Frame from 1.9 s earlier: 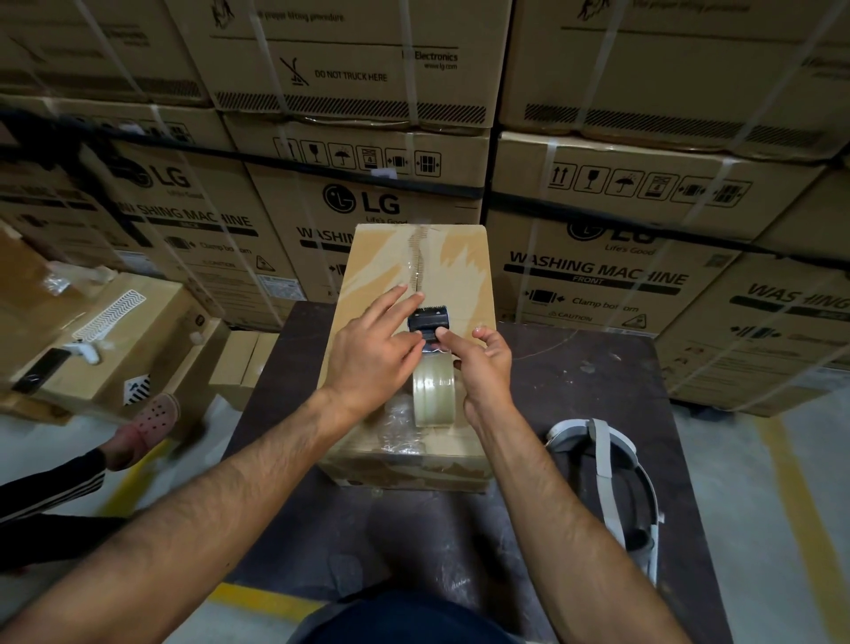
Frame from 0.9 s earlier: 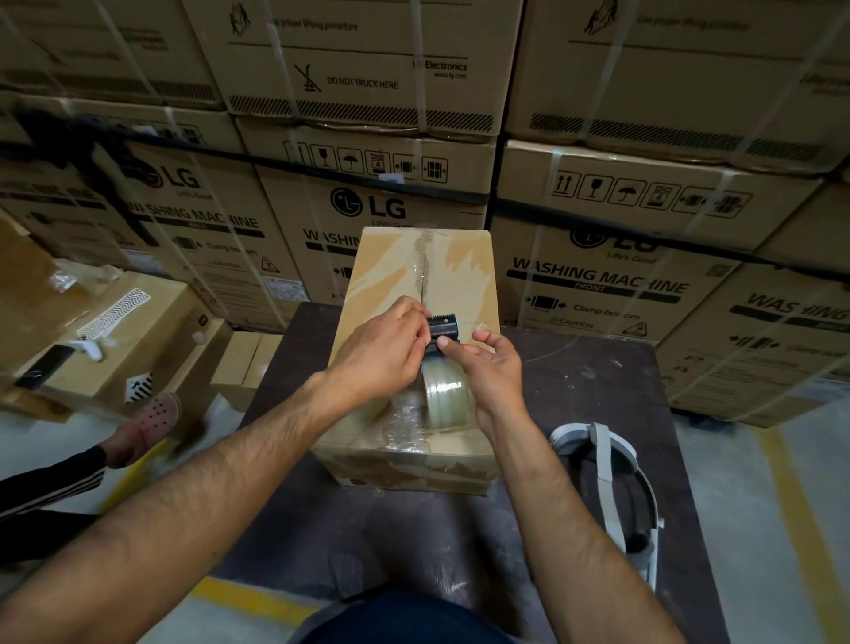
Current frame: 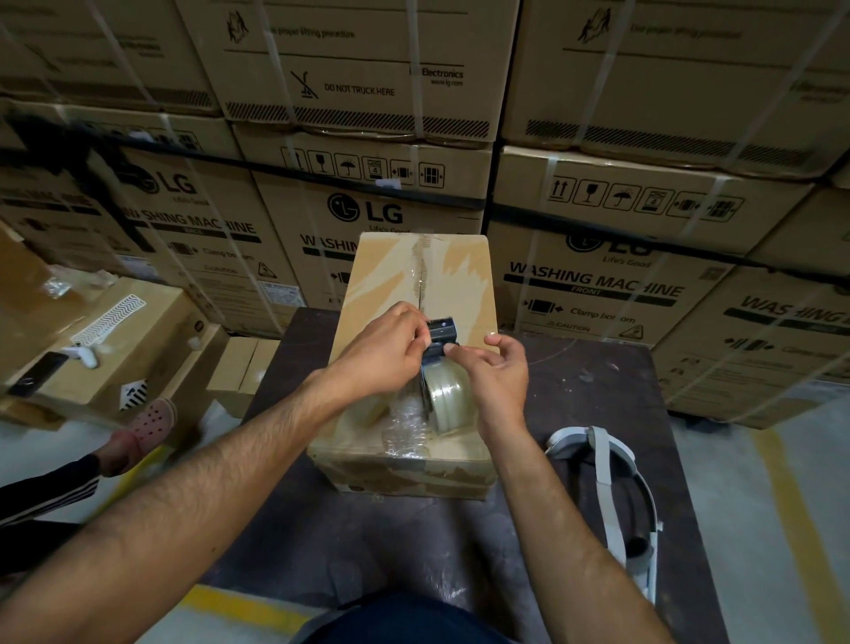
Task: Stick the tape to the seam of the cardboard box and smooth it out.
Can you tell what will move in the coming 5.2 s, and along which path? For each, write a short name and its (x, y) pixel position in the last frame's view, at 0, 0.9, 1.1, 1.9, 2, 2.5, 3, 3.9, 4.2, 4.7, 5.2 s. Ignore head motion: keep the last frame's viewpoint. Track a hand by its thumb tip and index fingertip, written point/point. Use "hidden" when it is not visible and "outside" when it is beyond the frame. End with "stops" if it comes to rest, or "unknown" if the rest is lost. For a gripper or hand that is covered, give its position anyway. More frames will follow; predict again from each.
left hand: (424, 336)/(425, 342) (418, 345)/(414, 350) (440, 367)/(432, 392) (449, 378)/(429, 406) (449, 378)/(431, 405) (450, 393)/(432, 403) (451, 400)/(437, 390) (453, 410)/(437, 391) (454, 410)/(437, 387) (453, 377)/(429, 404) (455, 391)/(448, 396)
right hand: (448, 346)/(485, 338) (428, 339)/(443, 306) (428, 339)/(436, 308) (433, 325)/(445, 292) (436, 322)/(449, 292) (434, 314)/(450, 282) (437, 312)/(454, 280) (434, 302)/(456, 270) (433, 299)/(456, 265) (432, 295)/(452, 265) (439, 293)/(451, 263)

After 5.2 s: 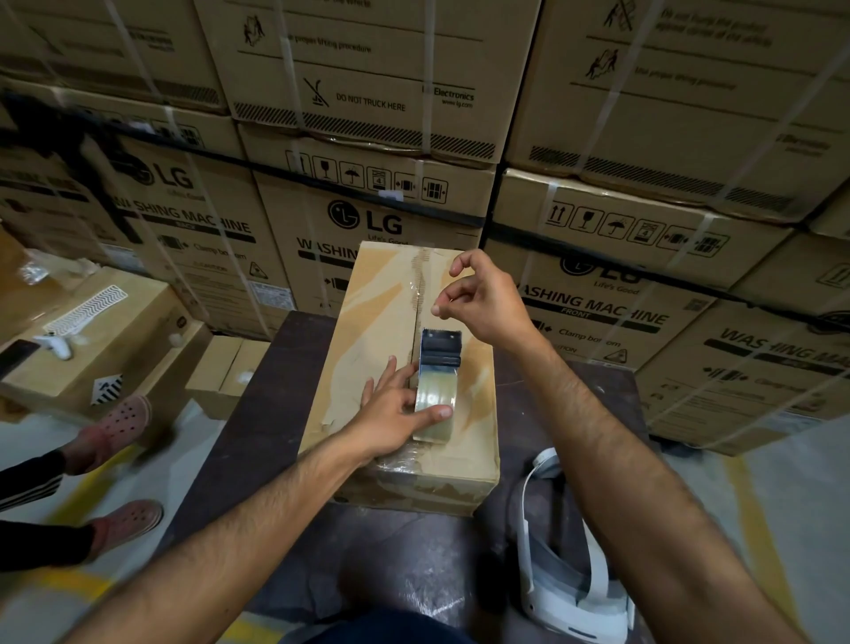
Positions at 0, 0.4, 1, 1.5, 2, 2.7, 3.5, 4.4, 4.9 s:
tape dispenser with clear tape roll: (437, 385) (435, 380) (437, 361) (435, 355) (435, 359) (435, 358) stops
left hand: (453, 407)/(442, 411) (450, 401)/(412, 384) (434, 303)/(435, 299) (433, 311)/(437, 308) (436, 306)/(434, 302) (431, 312)/(433, 314) (438, 309)/(433, 311) stops
right hand: (442, 308)/(456, 279) (430, 309)/(452, 281) (435, 298)/(448, 270) (432, 315)/(436, 294) (436, 310)/(436, 296) (444, 302)/(445, 307) (447, 301)/(440, 298) (433, 309)/(438, 308) (434, 308)/(439, 307)

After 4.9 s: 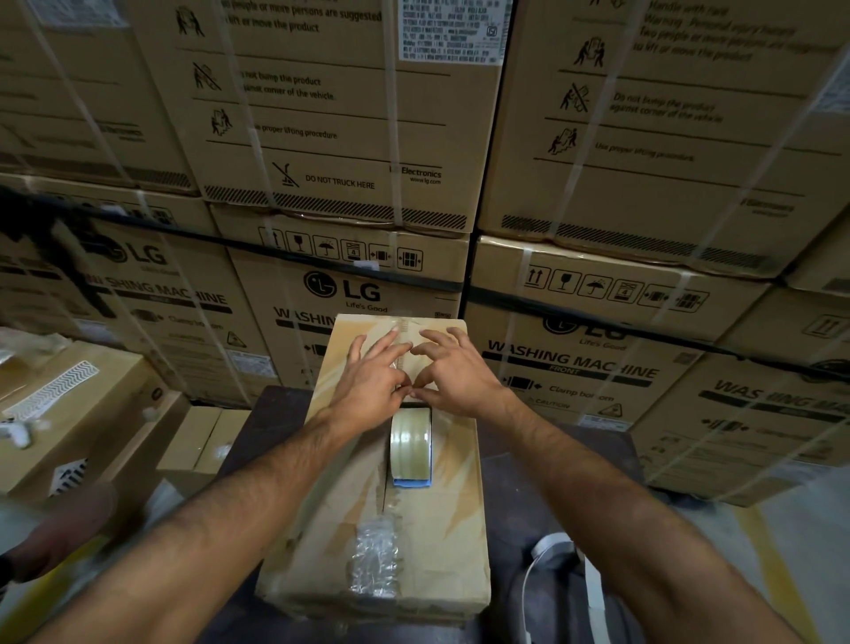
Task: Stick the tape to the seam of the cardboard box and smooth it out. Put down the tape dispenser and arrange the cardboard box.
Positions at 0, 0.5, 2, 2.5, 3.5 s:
tape dispenser with clear tape roll: (410, 442) (412, 442) (499, 398) (506, 483) (504, 551)
left hand: (413, 390)/(408, 393) (389, 393)/(387, 390) (363, 500)/(348, 449) (361, 503)/(347, 453) (357, 503)/(340, 454)
right hand: (409, 394)/(417, 390) (464, 384)/(467, 388) (497, 408)/(508, 360) (505, 502)/(504, 465) (387, 500)/(404, 447)

